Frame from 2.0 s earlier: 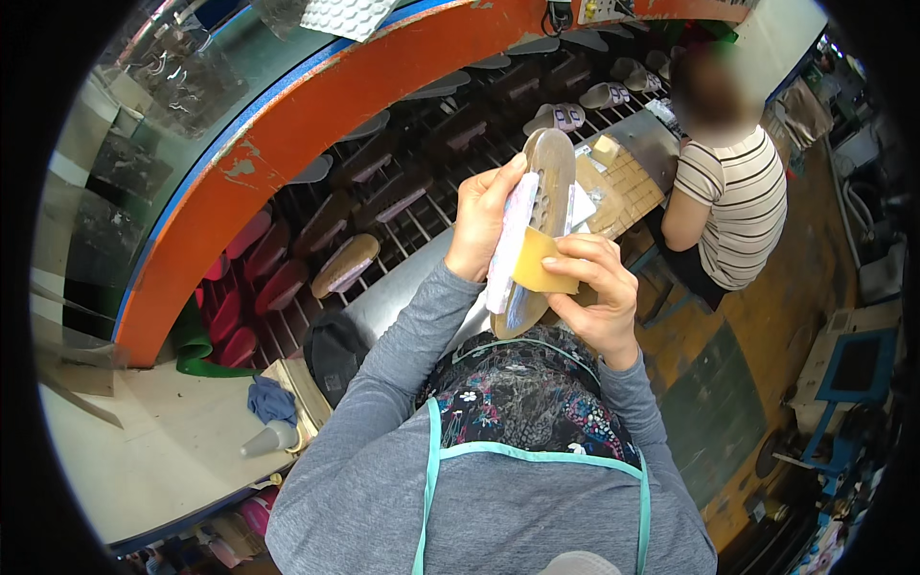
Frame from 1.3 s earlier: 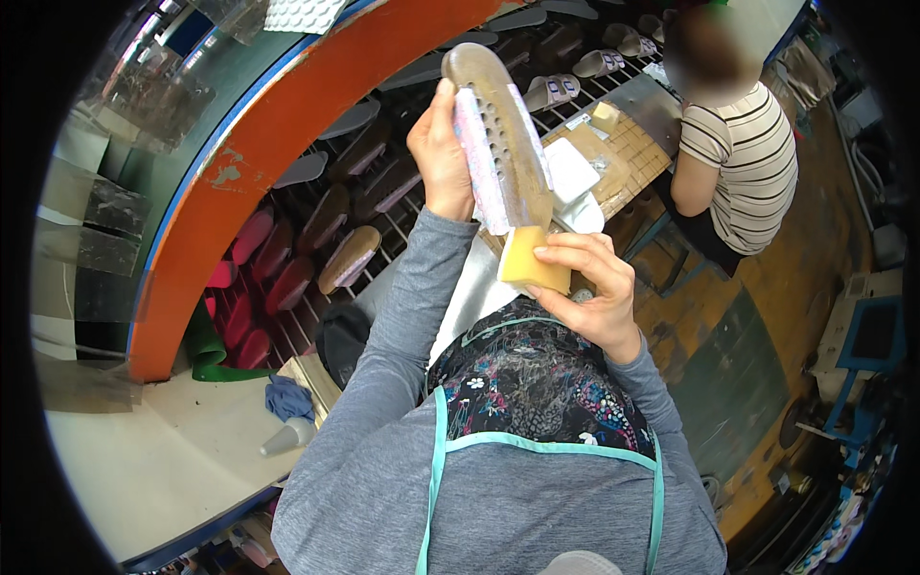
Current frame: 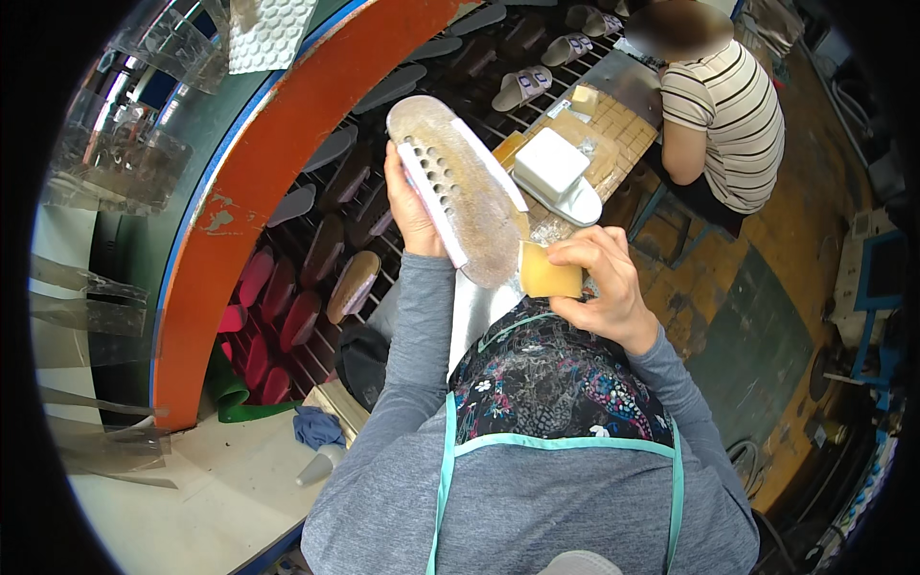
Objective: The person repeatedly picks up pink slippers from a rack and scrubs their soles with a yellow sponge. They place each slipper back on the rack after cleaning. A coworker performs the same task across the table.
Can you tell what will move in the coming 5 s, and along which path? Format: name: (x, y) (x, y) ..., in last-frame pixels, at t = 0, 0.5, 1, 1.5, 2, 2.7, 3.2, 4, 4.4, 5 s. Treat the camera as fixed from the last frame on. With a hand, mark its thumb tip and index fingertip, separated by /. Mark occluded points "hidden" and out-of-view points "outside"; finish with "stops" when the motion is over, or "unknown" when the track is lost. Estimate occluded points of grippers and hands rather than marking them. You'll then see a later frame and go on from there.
yellow sponge: (549, 270) (560, 259) (566, 256) (521, 224) (541, 246) (569, 222) (563, 143) (627, 115) (648, 143) (639, 179)
pink slipper with tan sole: (457, 190) (390, 197) (338, 200) (360, 204) (434, 167) (473, 84) (537, 91) (458, 79) (422, 102) (463, 137)
left hand: (386, 145)/(426, 129) (378, 173)/(425, 141) (381, 172)/(420, 150) (406, 149)/(447, 141) (383, 154)/(414, 138) (434, 130)/(474, 121) (518, 128)/(535, 146) (426, 147)/(444, 145) (426, 147)/(428, 151) (479, 97)/(474, 102)
right hand: (559, 287)/(557, 256) (549, 272)/(582, 249) (553, 266)/(588, 241) (530, 249)/(522, 194) (541, 267)/(555, 221) (575, 239)/(583, 197) (569, 169)/(577, 120) (620, 122)/(647, 99) (643, 148)/(670, 132) (638, 186)/(660, 169)

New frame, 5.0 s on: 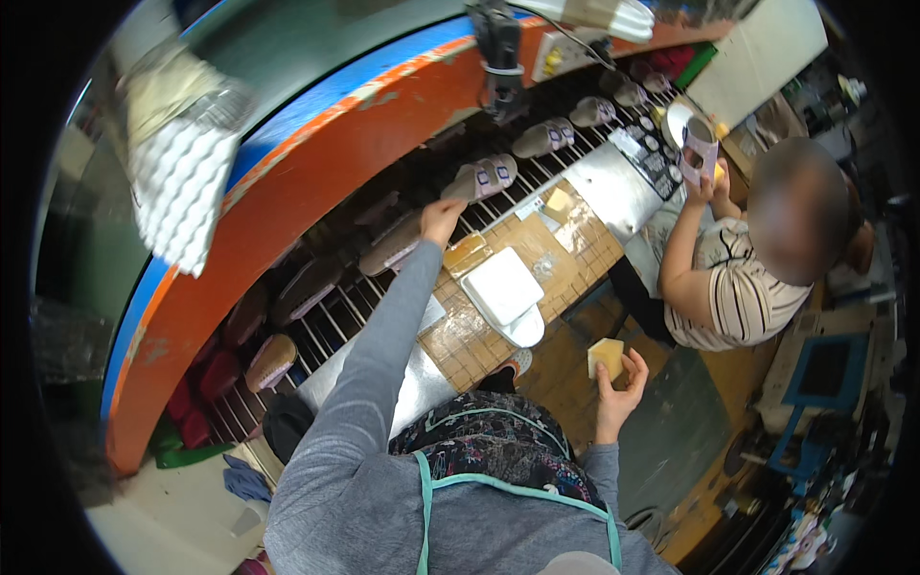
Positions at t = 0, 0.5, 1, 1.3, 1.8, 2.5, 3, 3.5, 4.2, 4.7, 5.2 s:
yellow sponge: (605, 358) (578, 367) (566, 350) (578, 364) (563, 412) (559, 463) (562, 458) (547, 462) (522, 460) (505, 434) (543, 412)
pink slipper with tan sole: (480, 178) (482, 168) (428, 380) (430, 375) (467, 357) (538, 427) (537, 423) (555, 402) (516, 348) (490, 321) (467, 320)
left hand: (465, 203)/(460, 204) (449, 171)/(457, 169) (405, 392)/(425, 400) (441, 402)/(434, 407) (421, 349)/(461, 342) (474, 424)/(534, 405) (478, 420)/(535, 399) (492, 391)/(548, 375) (445, 380)/(521, 341) (420, 347)/(481, 316) (403, 335)/(449, 313)
right hand: (601, 366)/(630, 351) (570, 376)/(593, 357) (560, 358)/(569, 338) (586, 367)/(591, 357) (556, 434)/(582, 400) (552, 473)/(574, 479) (559, 467)/(573, 471) (548, 472)/(554, 473) (513, 471)/(544, 454) (500, 448)/(509, 439) (527, 419)/(559, 409)

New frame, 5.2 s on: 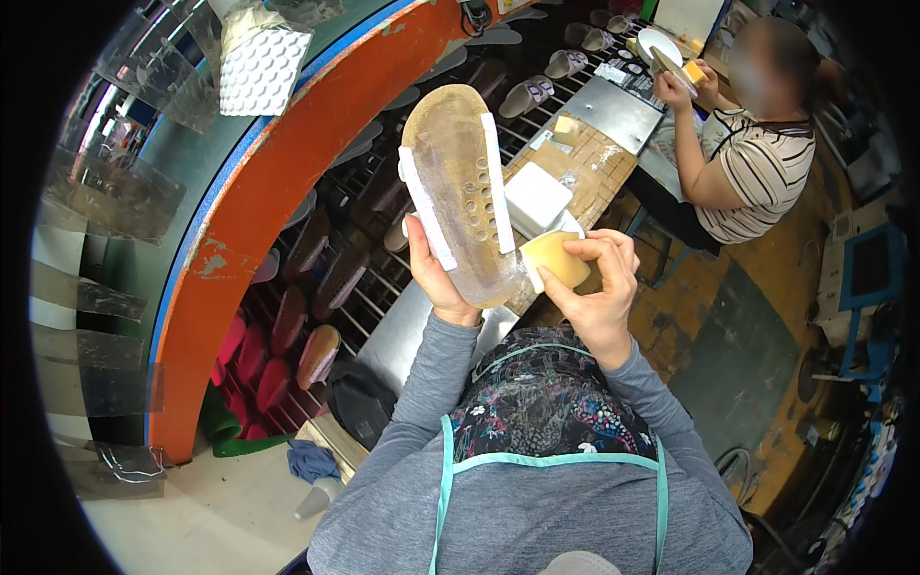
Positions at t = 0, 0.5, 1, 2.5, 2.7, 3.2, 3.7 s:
yellow sponge: (553, 260) (548, 245) (539, 261) (536, 277) (535, 336) (563, 266) (560, 275)
pink slipper with tan sole: (459, 194) (465, 199) (447, 190) (495, 248) (519, 255) (535, 291) (536, 277)
left hand: (402, 223)/(441, 190) (410, 221)/(451, 190) (393, 213)/(428, 172) (451, 193)/(487, 189) (475, 192)/(508, 193) (513, 221)/(538, 235) (514, 202)/(536, 232)
right hand: (541, 275)/(568, 250) (542, 263)/(554, 234) (538, 282)/(543, 250) (552, 300)/(548, 265) (551, 356)/(531, 333) (568, 289)/(572, 261) (568, 300)/(565, 274)

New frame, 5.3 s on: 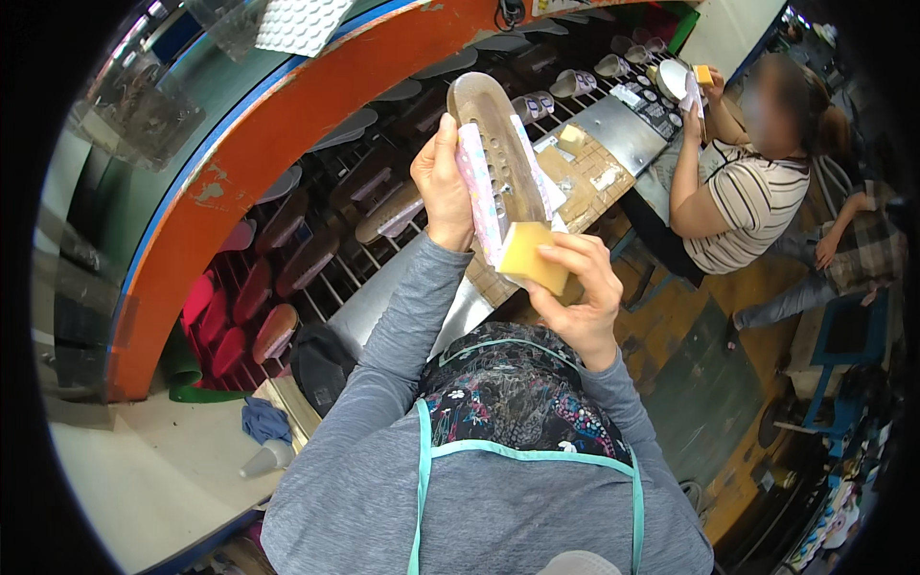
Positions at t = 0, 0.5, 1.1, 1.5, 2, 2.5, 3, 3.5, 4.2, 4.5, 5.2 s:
yellow sponge: (532, 256) (524, 277) (549, 256) (548, 219) (528, 275) (521, 284) (549, 259) (538, 205) (607, 153) (641, 225) (665, 245)
pink slipper with tan sole: (497, 175) (479, 179) (470, 186) (496, 185) (461, 180) (459, 184) (479, 191) (503, 213) (479, 193) (428, 150) (440, 145)
left hand: (439, 121)/(469, 127) (407, 139)/(440, 132) (400, 153)/(435, 144) (436, 145)/(468, 148) (394, 142)/(423, 138) (396, 144)/(420, 142) (433, 148)/(462, 147) (499, 175)/(515, 193) (455, 172)/(477, 181) (414, 158)/(420, 160) (435, 163)/(435, 173)
right hand: (533, 281)/(543, 250) (525, 299)/(545, 271) (533, 272)/(559, 250) (543, 242)/(557, 210) (524, 295)/(522, 262) (527, 306)/(520, 283) (553, 283)/(550, 257) (542, 231)/(544, 197) (599, 165)/(622, 146) (642, 225)/(659, 218) (666, 247)/(682, 243)

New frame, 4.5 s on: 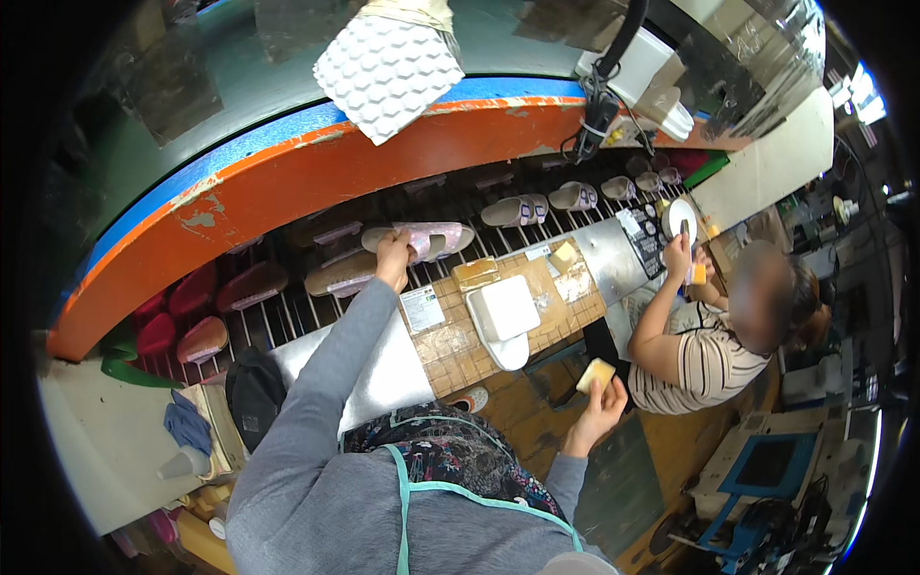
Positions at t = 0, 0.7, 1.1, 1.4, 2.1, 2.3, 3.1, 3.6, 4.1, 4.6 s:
yellow sponge: (595, 378) (610, 398) (595, 386) (588, 387) (529, 370) (524, 355) (516, 406) (517, 392) (513, 394) (493, 409)
pink slipper with tan sole: (420, 240) (436, 216) stops
pink slipper with tan sole: (515, 211) (515, 211) (516, 203) (532, 198) (403, 377) (402, 373) (537, 433) (508, 434) (506, 436) (529, 424)
left hand: (405, 227)/(409, 232) (424, 227)/(420, 235) (515, 201)/(513, 206) (498, 189)/(508, 193) (365, 363)/(366, 391) (385, 383)/(376, 384) (449, 342)/(499, 353) (432, 353)/(480, 358) (443, 349)/(489, 353) (469, 317)/(518, 322)
right hand: (596, 380)/(615, 376) (611, 401)/(628, 400) (594, 390)/(611, 389) (585, 390)/(602, 389) (522, 376)/(536, 367) (516, 363)/(528, 353) (510, 423)/(528, 404) (503, 411)/(533, 398) (507, 414)/(520, 395) (493, 428)/(497, 411)

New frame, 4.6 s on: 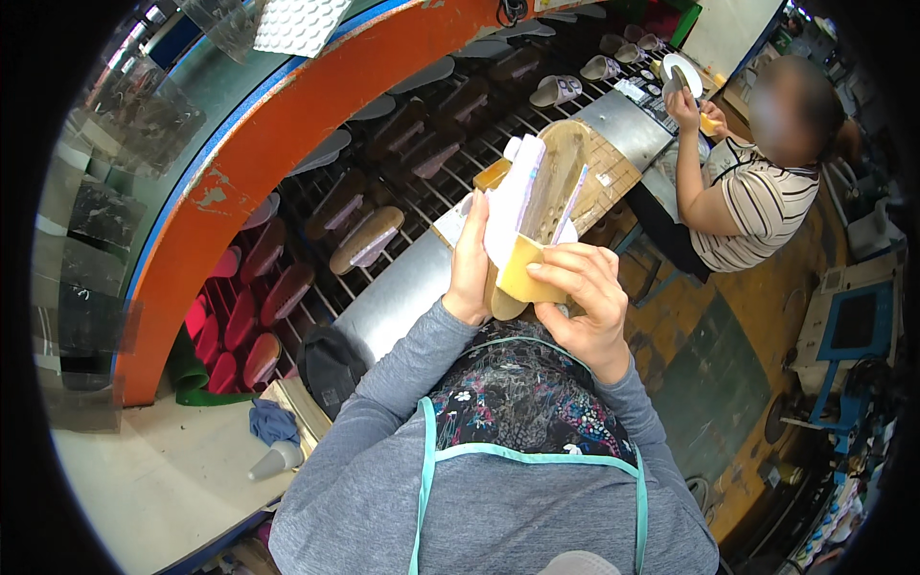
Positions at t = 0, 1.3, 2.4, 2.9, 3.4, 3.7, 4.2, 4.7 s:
yellow sponge: (530, 272) (522, 252) (532, 243) (542, 242) (537, 244) (578, 257) (585, 247) (537, 234)
pink slipper with tan sole: (535, 218) (473, 164) (456, 162) (491, 157) (500, 170) (467, 213) (396, 245) (512, 207)
left hand: (472, 190)/(528, 182) (411, 177)/(454, 151) (404, 170)/(438, 140) (438, 172)/(476, 145) (450, 175)/(487, 156) (413, 218)/(443, 194) (378, 222)/(402, 200) (481, 149)/(513, 156)
right hand: (542, 298)/(533, 268) (515, 270)/(536, 239) (528, 261)/(538, 228) (543, 262)/(560, 230) (545, 268)/(550, 239) (577, 261)/(580, 245) (586, 244)/(588, 234) (543, 263)/(536, 227)

